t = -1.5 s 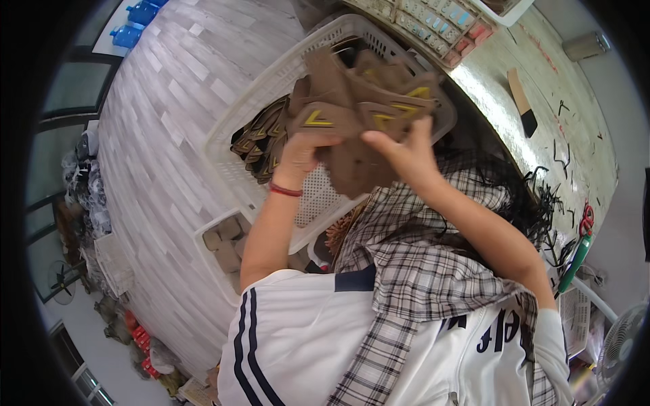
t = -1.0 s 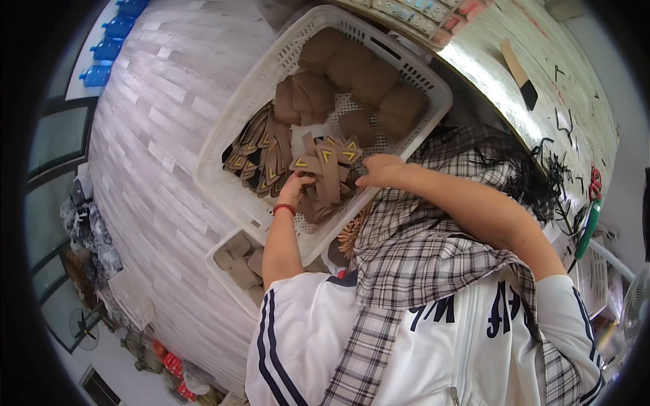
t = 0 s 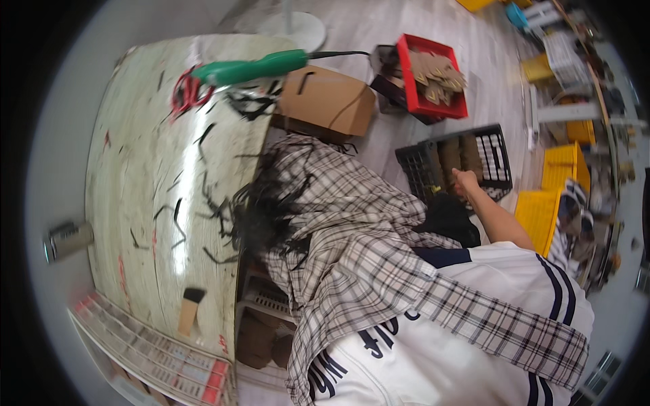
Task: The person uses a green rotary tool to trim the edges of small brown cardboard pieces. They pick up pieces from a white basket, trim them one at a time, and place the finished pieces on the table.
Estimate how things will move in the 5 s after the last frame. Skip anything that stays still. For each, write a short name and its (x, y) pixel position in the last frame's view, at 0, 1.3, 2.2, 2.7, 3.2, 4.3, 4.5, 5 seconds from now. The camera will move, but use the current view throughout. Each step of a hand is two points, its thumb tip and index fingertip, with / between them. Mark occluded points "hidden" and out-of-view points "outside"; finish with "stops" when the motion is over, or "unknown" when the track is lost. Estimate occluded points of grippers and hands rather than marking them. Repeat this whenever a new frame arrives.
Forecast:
brown strap with black tip: (189, 311) (189, 311) (189, 311) (189, 311) (189, 311) (187, 343) (192, 340) hidden
stack of brown cardboard pieces: (449, 162) (449, 162) (424, 181) (418, 202) (467, 165) (191, 204) (181, 200) (185, 168)
green rotary tool: (250, 68) (250, 68) (250, 68) (250, 68) (250, 68) (250, 68) (250, 68) (220, 61)
left hand: (291, 338)/(278, 334) (243, 344)/(236, 333) (243, 366)/(246, 355) (256, 360)/(259, 346) (276, 318)/(282, 302) (188, 328)/(161, 327) (197, 343)/(186, 336) (321, 365)/(322, 364)
right hand: (454, 168)/(454, 178) (433, 189)/(436, 202) (404, 182)/(425, 196) (415, 184)/(421, 196) (469, 156)/(463, 158) (176, 254)/(142, 261) (162, 260)/(125, 264) (243, 62)/(247, 41)

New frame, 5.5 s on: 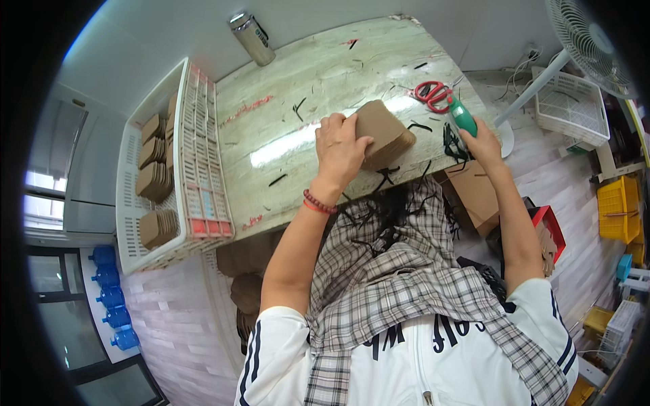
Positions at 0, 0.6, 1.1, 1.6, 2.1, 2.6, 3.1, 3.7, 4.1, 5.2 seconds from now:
stack of brown cardboard pieces: (384, 135) (362, 134) stops
green rotary tool: (464, 120) (456, 164) (447, 168) (439, 176) (442, 177) (448, 166) (457, 171) (449, 181) (446, 179) (405, 176)
brown rounded cardboard piece: (374, 124) (365, 126) (356, 126) (351, 116) (361, 120) (382, 137) (378, 145) (384, 172) (369, 174) (360, 194)
left hand: (367, 140)/(353, 116) (365, 139)/(338, 128) (356, 131)/(337, 134) (354, 124)/(347, 114) (365, 128)/(356, 116) (387, 145)/(378, 130) (375, 153)/(372, 135) (375, 179)/(380, 158) (358, 171)/(350, 158) (350, 181)/(347, 142)
right hand: (463, 131)/(473, 119) (457, 176)/(459, 165) (449, 186)/(452, 170) (442, 197)/(441, 183) (447, 198)/(444, 190) (449, 187)/(448, 179) (465, 190)/(460, 179) (454, 200)/(452, 186) (454, 196)/(449, 186) (413, 192)/(411, 181)

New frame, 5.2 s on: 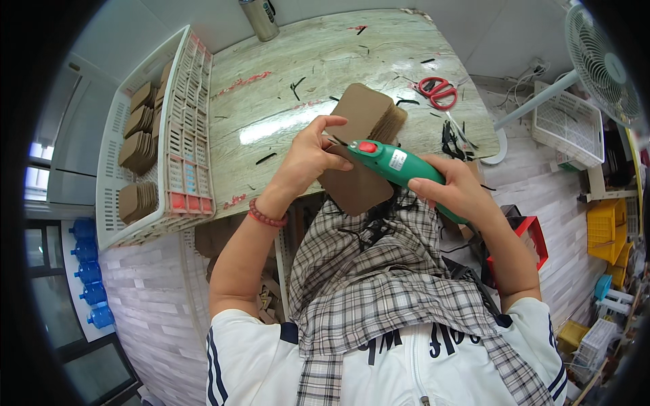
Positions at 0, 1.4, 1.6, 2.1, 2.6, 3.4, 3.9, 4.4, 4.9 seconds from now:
green rotary tool: (403, 167) (437, 175) (438, 176) (446, 162) (446, 157) (447, 160) (446, 160) (446, 158) (463, 169)
brown rounded cardboard piece: (353, 181) (280, 157) stops
brown rounded cardboard piece: (361, 111) (348, 100) (353, 103) (381, 125) (382, 135) (384, 133) (383, 133) (383, 137) (375, 143)
left hand: (344, 166)/(345, 126) (354, 111)/(342, 97) (359, 113)/(346, 99) (389, 137)/(376, 117) (391, 147)/(380, 125) (391, 145)/(380, 123) (393, 146)/(379, 124) (392, 150)/(380, 129) (373, 154)/(370, 125)
right hand: (411, 184)/(408, 174) (439, 196)/(438, 182) (440, 198)/(438, 185) (447, 183)/(445, 175) (450, 177)/(445, 172) (450, 180)/(444, 176) (448, 180)/(442, 176) (452, 176)/(444, 175) (473, 189)/(467, 184)

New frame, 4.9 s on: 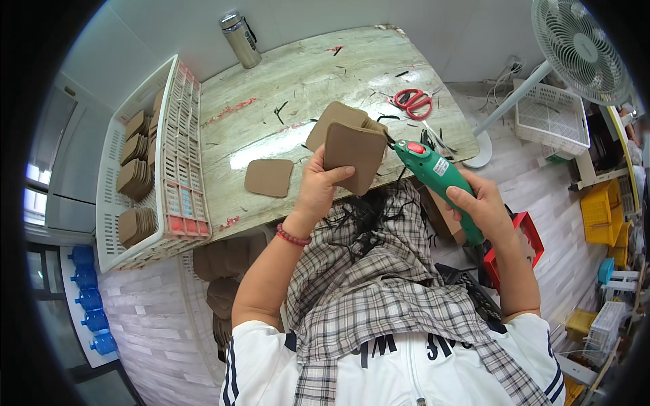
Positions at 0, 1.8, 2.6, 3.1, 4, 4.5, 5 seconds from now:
green rotary tool: (438, 173) (419, 191) (403, 178) (424, 187) (415, 177) (421, 162) (434, 174)
brown rounded cardboard piece: (353, 158) (339, 184) (268, 174) stops
brown rounded cardboard piece: hidden (336, 129) (336, 129) (338, 130) (338, 119) (359, 137) (354, 153)
left hand: (352, 169)/(348, 142) (332, 172)/(331, 160) (261, 172)/(255, 161) (334, 143)/(314, 127) (340, 130)/(334, 118) (364, 150)/(357, 134) (346, 162)/(346, 142)
right hand: (448, 190)/(444, 186) (431, 201)/(426, 197) (409, 190)/(406, 189) (430, 197)/(426, 195) (418, 195)/(416, 187) (424, 182)/(422, 178) (442, 191)/(438, 180)

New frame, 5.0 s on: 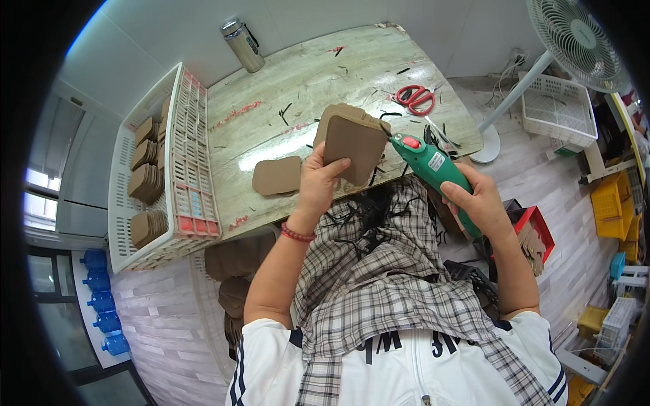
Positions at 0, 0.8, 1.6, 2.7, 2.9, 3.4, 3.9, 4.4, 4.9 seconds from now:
green rotary tool: (435, 167) (422, 179) (410, 193) (419, 180) (420, 177) (420, 175) (420, 174) (429, 154) (433, 177)
brown rounded cardboard piece: (353, 150) (347, 177) (336, 190) (271, 176) stops
brown rounded cardboard piece: hidden (338, 129) (338, 129) (344, 129) (343, 128) (335, 111) (349, 119) (368, 137) (351, 152)
left hand: (348, 159)/(348, 140) (337, 180)/(334, 164) (334, 179)/(334, 167) (341, 141)/(318, 128) (341, 138)/(321, 131) (339, 126)/(328, 113) (353, 132)/(345, 120) (373, 150)/(365, 134) (344, 162)/(343, 144)
right hand: (443, 185)/(439, 174) (432, 192)/(427, 188) (421, 206)/(419, 200) (425, 191)/(423, 194) (426, 190)/(422, 190) (422, 192)/(422, 184) (423, 191)/(422, 183) (433, 173)/(431, 171) (443, 190)/(439, 183)

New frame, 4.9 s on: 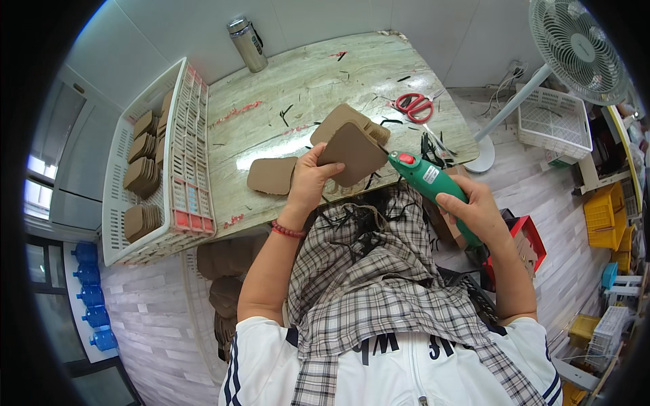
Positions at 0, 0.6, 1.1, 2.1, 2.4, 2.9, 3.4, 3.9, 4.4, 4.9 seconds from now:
green rotary tool: (431, 182) (419, 178) (416, 189) (395, 180) (416, 179) (418, 178) (418, 176) (428, 157) (440, 180) (426, 179)
brown rounded cardboard piece: (351, 154) (356, 176) (334, 177) (278, 178) (272, 178) stops
brown rounded cardboard piece: hidden (339, 128) (339, 128) (339, 128) (339, 128) (323, 117) (345, 113) (370, 135) (360, 150) (366, 176)
left hand: (343, 165)/(343, 147) (345, 184)/(346, 166) (326, 163)/(321, 155) (275, 169)/(271, 160) (323, 143)/(305, 128) (325, 127)/(317, 122) (348, 125)/(343, 116) (374, 149)/(367, 134) (351, 161)/(351, 143) (354, 184)/(359, 166)
right hand: (440, 195)/(436, 188) (428, 191)/(425, 190) (426, 200)/(422, 197) (401, 193)/(398, 190) (422, 191)/(419, 191) (422, 193)/(420, 188) (422, 193)/(420, 186) (430, 176)/(427, 171) (448, 194)/(445, 185) (433, 194)/(430, 186)

